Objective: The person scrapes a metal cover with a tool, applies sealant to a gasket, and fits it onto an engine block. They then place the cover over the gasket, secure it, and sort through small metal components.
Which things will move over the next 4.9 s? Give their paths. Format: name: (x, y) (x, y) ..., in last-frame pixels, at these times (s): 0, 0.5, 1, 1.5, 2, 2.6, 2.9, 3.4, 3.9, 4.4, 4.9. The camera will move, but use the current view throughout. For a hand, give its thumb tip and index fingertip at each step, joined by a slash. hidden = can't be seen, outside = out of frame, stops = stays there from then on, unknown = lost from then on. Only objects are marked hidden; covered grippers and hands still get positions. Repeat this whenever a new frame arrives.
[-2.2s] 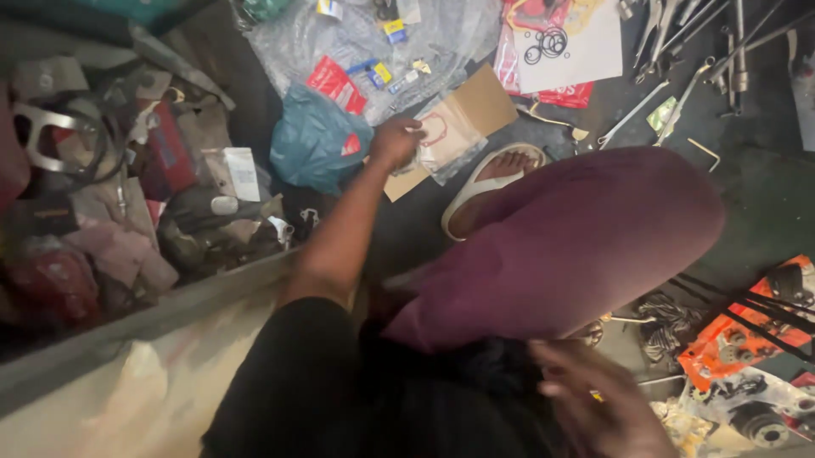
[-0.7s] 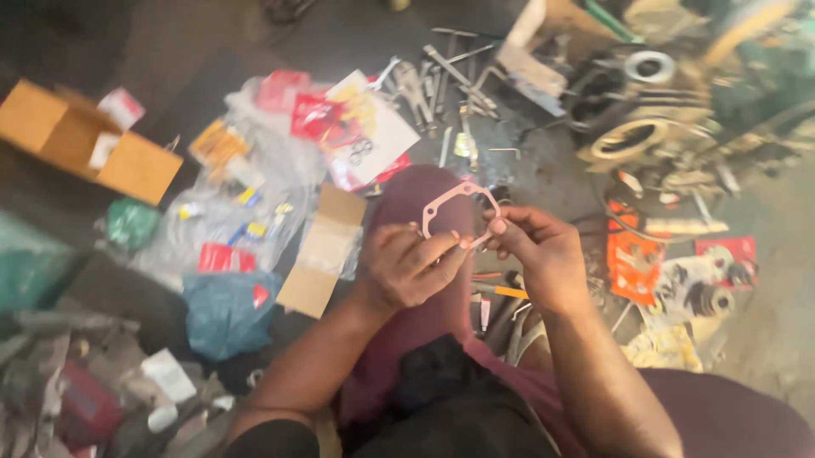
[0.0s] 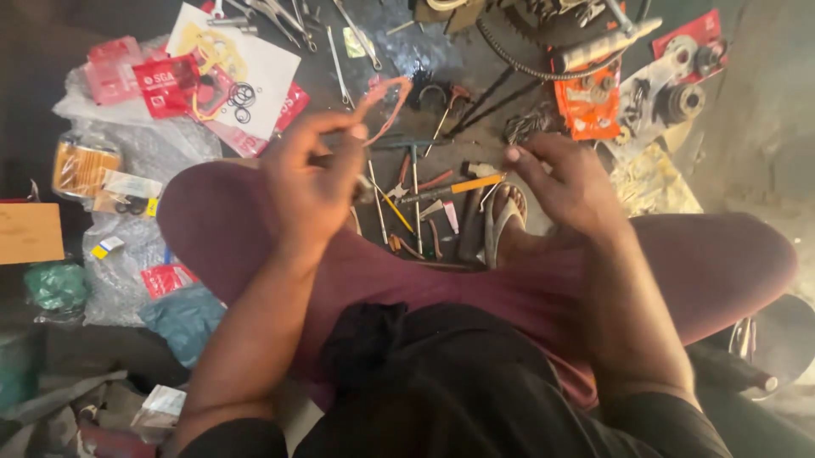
pink gasket: (381, 109) (343, 96) (338, 94) (351, 115) (373, 120) (392, 128) (399, 122) (395, 128) (40, 104) (243, 250) hidden
red and white sealant tube: (451, 216) (451, 216) (451, 216) (457, 190) (469, 137) (468, 150) (463, 155) (459, 149) (482, 134) (501, 117) (522, 152)
small finned metal cover: (362, 190) (329, 163) (354, 184) (366, 189) (340, 201) (354, 204) (359, 201) (359, 208) (97, 219) (248, 282) hidden
left hand: (356, 134)/(345, 122) (320, 104)/(314, 78) (356, 121)/(368, 102) (374, 142)/(381, 126) (348, 131)/(352, 102) (365, 134)/(369, 123) (371, 135)/(373, 123) (370, 138)/(373, 111) (23, 171)/outside (224, 260)/(215, 258) (216, 127)/(207, 105)
right hand: (515, 159)/(517, 161) (441, 205)/(447, 204) (426, 215)/(427, 206) (440, 192)/(445, 180) (477, 148)/(485, 126) (488, 155)/(485, 129) (482, 159)/(484, 130) (483, 145)/(479, 126) (513, 142)/(510, 119) (530, 115)/(531, 113) (533, 127)/(530, 133)

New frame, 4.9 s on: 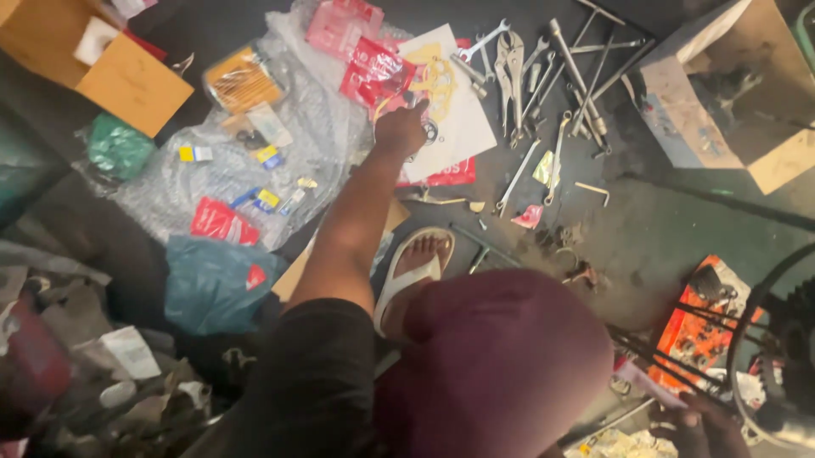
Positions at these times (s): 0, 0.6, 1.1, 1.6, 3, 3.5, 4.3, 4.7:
red and white sealant tube: (647, 383) (641, 375) (643, 374) (639, 377) (693, 457) outside outside outside
green and tan two-sided gasket: hidden hidden hidden hidden (548, 136) outside outside (793, 449)
small finned metal cover: hidden hidden hidden hidden (438, 241) outside outside (656, 447)
left hand: (415, 124)/(424, 100) (421, 103)/(416, 80) (433, 104)/(428, 98) (432, 118)/(427, 112) (486, 152)/(508, 111) outside outside outside
right hand: (686, 389)/(672, 381) (682, 388)/(676, 383) (687, 390)/(681, 385) (688, 389)/(681, 382) (773, 452)/(735, 439) outside outside outside

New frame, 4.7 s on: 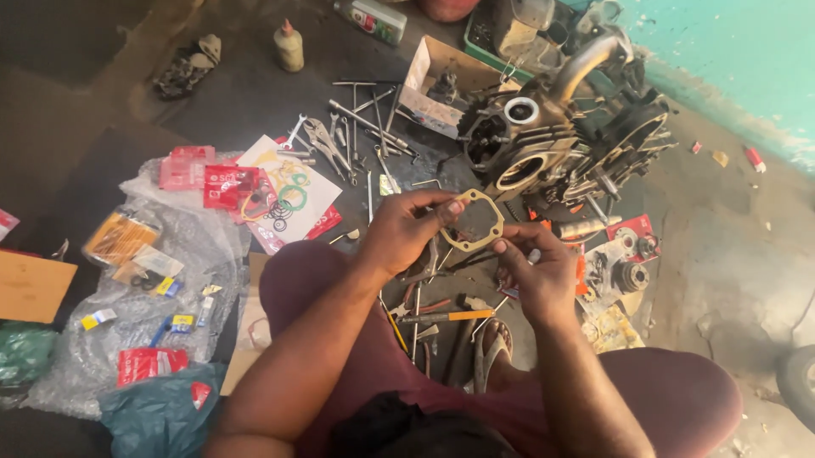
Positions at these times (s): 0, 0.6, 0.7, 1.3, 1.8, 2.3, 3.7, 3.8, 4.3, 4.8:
red and white sealant tube: (531, 257) (504, 251) (501, 249) (494, 251) (499, 255) (504, 259) (491, 258) (499, 250) hidden hidden
green and tan two-sided gasket: (471, 220) (469, 201) (469, 198) (453, 205) (471, 214) (478, 214) (454, 215) (458, 211) (456, 225) (447, 236)
small finned metal cover: (422, 263) (429, 242) (428, 240) hidden hidden (416, 272) hidden hidden hidden hidden
small white tube cap: hidden (526, 240) (525, 238) (519, 242) (524, 245) (529, 249) (509, 255) (513, 247) hidden hidden
left hand: (458, 209)/(463, 199) (449, 192)/(449, 178) (449, 189)/(449, 179) (450, 238)/(452, 224) (444, 228)/(442, 213) (439, 213)/(445, 199) (429, 227)/(429, 211) (436, 229)/(435, 217) (447, 236)/(443, 215) (441, 235)/(439, 222)
right hand: (497, 245)/(501, 231) (496, 221)/(498, 217) (495, 217)/(499, 216) (487, 228)/(493, 223) (501, 227)/(502, 218) (494, 231)/(502, 224) (498, 258)/(503, 246) (497, 247)/(499, 242) (495, 251)/(504, 252) (486, 267)/(494, 262)

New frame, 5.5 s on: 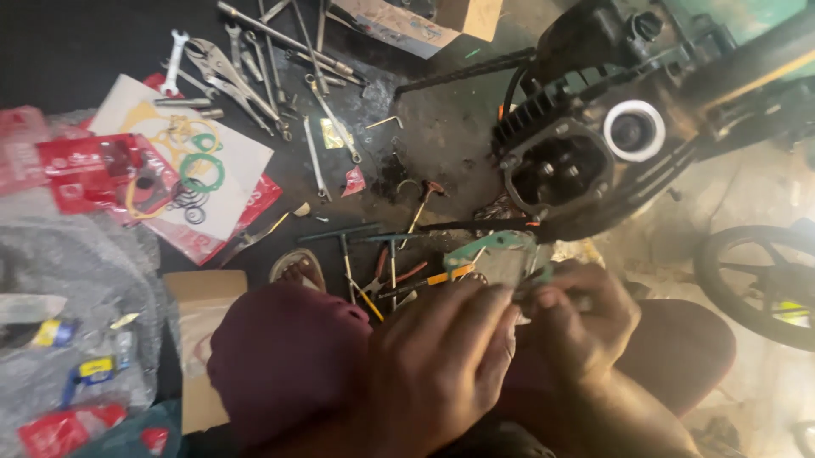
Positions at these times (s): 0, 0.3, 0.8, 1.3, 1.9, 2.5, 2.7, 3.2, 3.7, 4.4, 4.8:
red and white sealant tube: hidden hidden (614, 371) (610, 368) (601, 359) (611, 340) (593, 349) (460, 313) (377, 290) (473, 317) (495, 352)
green and tan two-sided gasket: (498, 261) (543, 318) (541, 334) (547, 335) (540, 329) (558, 305) (543, 301) (464, 279) (353, 267) (423, 258) (512, 366)
small finned metal cover: hidden (396, 365) (432, 286) (472, 315) (465, 318) (493, 380) (520, 374) hidden hidden (380, 344) (456, 418)
small white tube cap: (582, 303) (627, 354) (621, 371) (618, 368) (609, 359) (622, 338) (599, 348) (462, 274) (380, 283) (516, 319) (519, 338)
left hand: (510, 323)/(499, 292) (363, 236)/(432, 277) (372, 246)/(425, 250) (432, 295)/(462, 260) (417, 292)/(459, 265) (537, 339)/(528, 307) (572, 363)/(574, 330) (434, 303)/(425, 286) (396, 274)/(393, 254) (394, 288)/(413, 263) (495, 375)/(502, 353)
right hand: (547, 292)/(549, 288) (598, 341)/(592, 333) (585, 354)/(584, 352) (576, 343)/(585, 342) (567, 335)/(573, 334) (580, 309)/(587, 305) (553, 312)/(567, 314) (458, 280)/(451, 254) (376, 292)/(368, 279) (511, 334)/(537, 302) (500, 357)/(509, 321)

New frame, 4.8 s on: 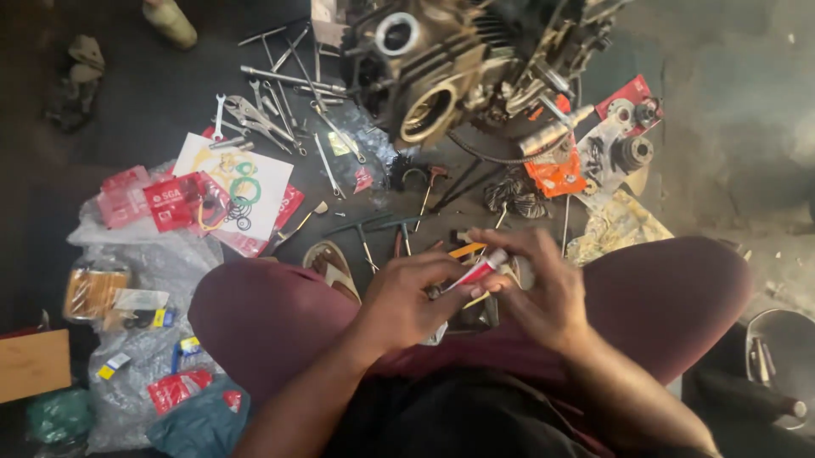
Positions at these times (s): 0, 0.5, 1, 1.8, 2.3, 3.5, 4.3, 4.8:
red and white sealant tube: (475, 272) (501, 297) (510, 302) (450, 270) (446, 266) (455, 270) (460, 274) (488, 290)
green and tan two-sided gasket: (490, 282) (498, 319) (500, 317) (447, 246) (459, 264) (450, 255) (455, 259) hidden
small finned metal cover: (436, 332) (460, 354) (459, 356) hidden hidden hidden hidden (443, 342)
small white tube cap: (498, 257) (522, 282) (521, 272) (519, 257) (510, 250) (476, 255) (511, 249) (513, 273)
left hand: (473, 292)/(480, 272) (506, 317)/(498, 298) (508, 323)/(498, 306) (457, 281)/(450, 259) (453, 279)/(450, 258) (457, 285)/(456, 265) (458, 289)/(453, 272) (472, 305)/(464, 295)
right hand: (485, 279)/(488, 243) (524, 285)/(526, 257) (547, 288)/(543, 271) (524, 267)/(517, 247) (513, 251)/(505, 237) (473, 270)/(467, 242) (509, 259)/(530, 223) (523, 283)/(519, 259)

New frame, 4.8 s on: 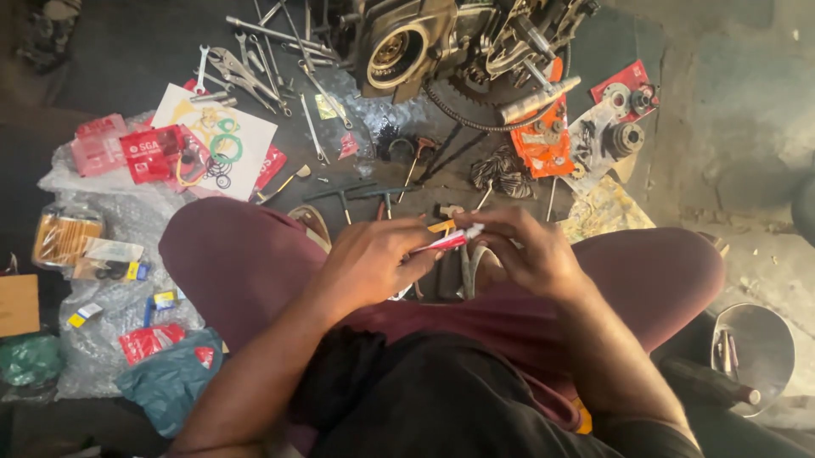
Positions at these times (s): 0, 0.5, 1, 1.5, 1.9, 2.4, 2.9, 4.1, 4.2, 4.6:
red and white sealant tube: (448, 242) (460, 245) (463, 243) (465, 240) (457, 249) (444, 261) stops
green and tan two-sided gasket: hidden hidden hidden (428, 221) (457, 240) (454, 255) (461, 247) (451, 239) (453, 248) (455, 251)
small finned metal cover: (402, 291) (413, 296) (418, 295) (398, 283) (400, 291) (407, 305) (430, 301) (414, 299) (415, 307) (419, 304)
small white tube cap: (476, 229) (505, 227) (509, 229) (496, 231) hidden hidden hidden hidden hidden hidden
left hand: (432, 257)/(426, 247) (448, 262)/(439, 252) (449, 260)/(444, 249) (423, 236)/(428, 220) (430, 241)/(433, 227) (443, 253)/(438, 233) (443, 238)/(448, 226) (432, 239)/(431, 225) (436, 249)/(428, 223) (444, 247)/(443, 237)
right hand: (485, 240)/(481, 214) (492, 239)/(508, 214) (495, 238)/(508, 220) (492, 249)/(500, 222) (502, 220)/(507, 207) (463, 235)/(456, 221) (471, 228)/(465, 216) (464, 224)/(460, 221) (462, 233)/(464, 228) (471, 239)/(467, 234)

